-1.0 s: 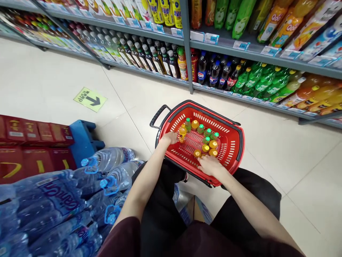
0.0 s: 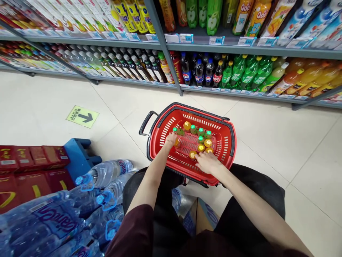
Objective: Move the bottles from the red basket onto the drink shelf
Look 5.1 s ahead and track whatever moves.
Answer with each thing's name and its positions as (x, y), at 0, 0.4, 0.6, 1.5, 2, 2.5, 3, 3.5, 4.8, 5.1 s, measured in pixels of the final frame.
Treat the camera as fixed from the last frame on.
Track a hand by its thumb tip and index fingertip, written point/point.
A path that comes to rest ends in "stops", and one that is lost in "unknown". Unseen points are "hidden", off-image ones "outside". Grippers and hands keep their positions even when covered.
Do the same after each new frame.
orange juice bottle with yellow cap: (176, 142) (180, 149) (187, 149) (218, 132) (216, 133) (219, 140) (217, 144) stops
left hand: (178, 142)/(177, 138) (179, 154)/(182, 148) (181, 156)/(185, 149) (216, 155)/(213, 138) (217, 161)/(210, 144) (220, 175)/(217, 152) (219, 180)/(216, 152) (216, 174)/(214, 151) (216, 164)/(216, 147) (212, 161)/(216, 149)
right hand: (197, 164)/(196, 159) (194, 165)/(194, 156) (192, 165)/(188, 149) (218, 131)/(210, 125) (238, 117)/(212, 118) (233, 122)/(224, 120) (218, 124)/(214, 122) (215, 121)/(213, 124) (220, 122)/(218, 125) (221, 122)/(218, 125)

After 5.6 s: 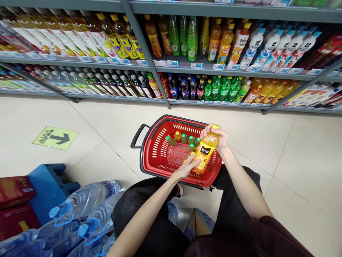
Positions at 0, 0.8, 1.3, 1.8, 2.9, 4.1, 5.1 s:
orange juice bottle with yellow cap: (206, 150) (205, 148) (204, 148) (205, 148) (201, 147) (201, 150) (200, 139)
right hand: (212, 126)/(209, 132) (218, 116)/(211, 129) (216, 117)/(208, 130) (214, 118)/(208, 130) (195, 129)/(201, 127) (197, 131)/(198, 131) (207, 119)/(205, 120)

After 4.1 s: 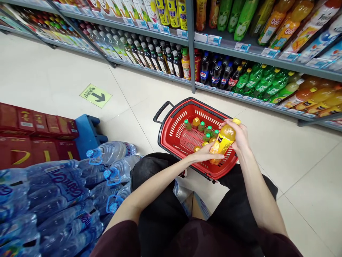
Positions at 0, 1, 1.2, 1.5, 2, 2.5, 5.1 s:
orange juice bottle with yellow cap: (223, 141) (226, 130) (227, 136) (229, 135) (230, 134) (229, 130) (198, 6)
left hand: (225, 158)/(226, 147) (217, 144)/(214, 135) (223, 152)/(215, 138) (221, 151)/(218, 142) (213, 149)/(221, 147) (211, 143)/(219, 137) (209, 149)/(211, 145)
right hand: (226, 121)/(226, 121) (243, 110)/(238, 111) (241, 111)/(236, 113) (245, 111)/(237, 113) (242, 114)/(238, 114) (241, 114)/(242, 121) (198, 36)/(202, 28)

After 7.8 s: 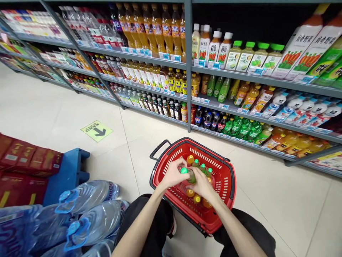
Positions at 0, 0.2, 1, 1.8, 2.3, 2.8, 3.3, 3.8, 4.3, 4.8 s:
green drink bottle with green cap: (189, 175) (191, 171) (217, 166) (227, 164) (232, 166) (232, 173) (236, 168) (229, 167) stops
left hand: (187, 176)/(186, 171) (192, 166)/(188, 161) (211, 189)/(215, 167) (216, 188)/(219, 164) (223, 185)/(218, 172) (222, 195)/(219, 181) (224, 188)/(219, 178) (221, 187)/(219, 175) (222, 184)/(218, 174) (224, 185)/(218, 173)
right hand: (189, 186)/(187, 169) (186, 179)/(188, 166) (217, 157)/(214, 157) (227, 154)/(224, 153) (224, 158)/(225, 156) (220, 169)/(221, 164) (233, 158)/(226, 156) (228, 156)/(223, 156) (239, 153)/(230, 154) (241, 152)/(231, 154)

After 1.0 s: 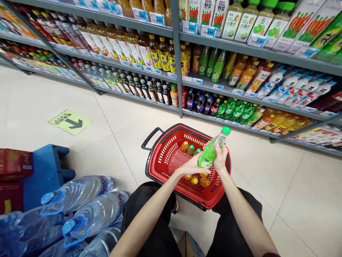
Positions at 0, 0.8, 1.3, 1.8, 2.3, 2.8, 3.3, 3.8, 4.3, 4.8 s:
green drink bottle with green cap: (212, 150) (222, 147) (227, 149) (227, 155) (230, 150) (223, 150) (225, 150) (225, 150) (226, 148) (224, 149)
left hand: (211, 174)/(212, 152) (215, 172)/(215, 149) (220, 168)/(215, 156) (219, 177)/(216, 165) (222, 171)/(216, 162) (218, 170)/(215, 159) (220, 168)/(215, 158) (221, 168)/(215, 157) (221, 167)/(214, 157) (206, 151)/(209, 163)
right hand: (216, 143)/(212, 142) (227, 139)/(223, 138) (223, 143)/(222, 141) (220, 155)/(219, 150) (232, 143)/(224, 141) (226, 141)/(221, 140) (238, 136)/(228, 139) (239, 136)/(228, 138) (241, 135)/(230, 138) (244, 135)/(237, 137)

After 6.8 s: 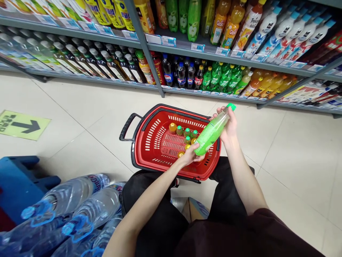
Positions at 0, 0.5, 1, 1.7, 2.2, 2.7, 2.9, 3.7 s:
green drink bottle with green cap: (213, 131) (211, 133) (209, 130) (207, 128) (207, 129) (200, 125) (195, 125) (191, 122)
left hand: (199, 143)/(207, 152) (196, 142)/(207, 154) (207, 147)/(197, 137) (202, 143)/(193, 129) (207, 148)/(201, 135) (195, 140)/(191, 128) (192, 140)/(188, 128) (185, 141)/(182, 119)
right hand: (228, 104)/(223, 109) (226, 104)/(220, 111) (222, 106)/(218, 108) (213, 107)/(219, 111) (214, 108)/(212, 111) (211, 107)/(204, 109) (201, 117)/(200, 109) (197, 116)/(203, 104)

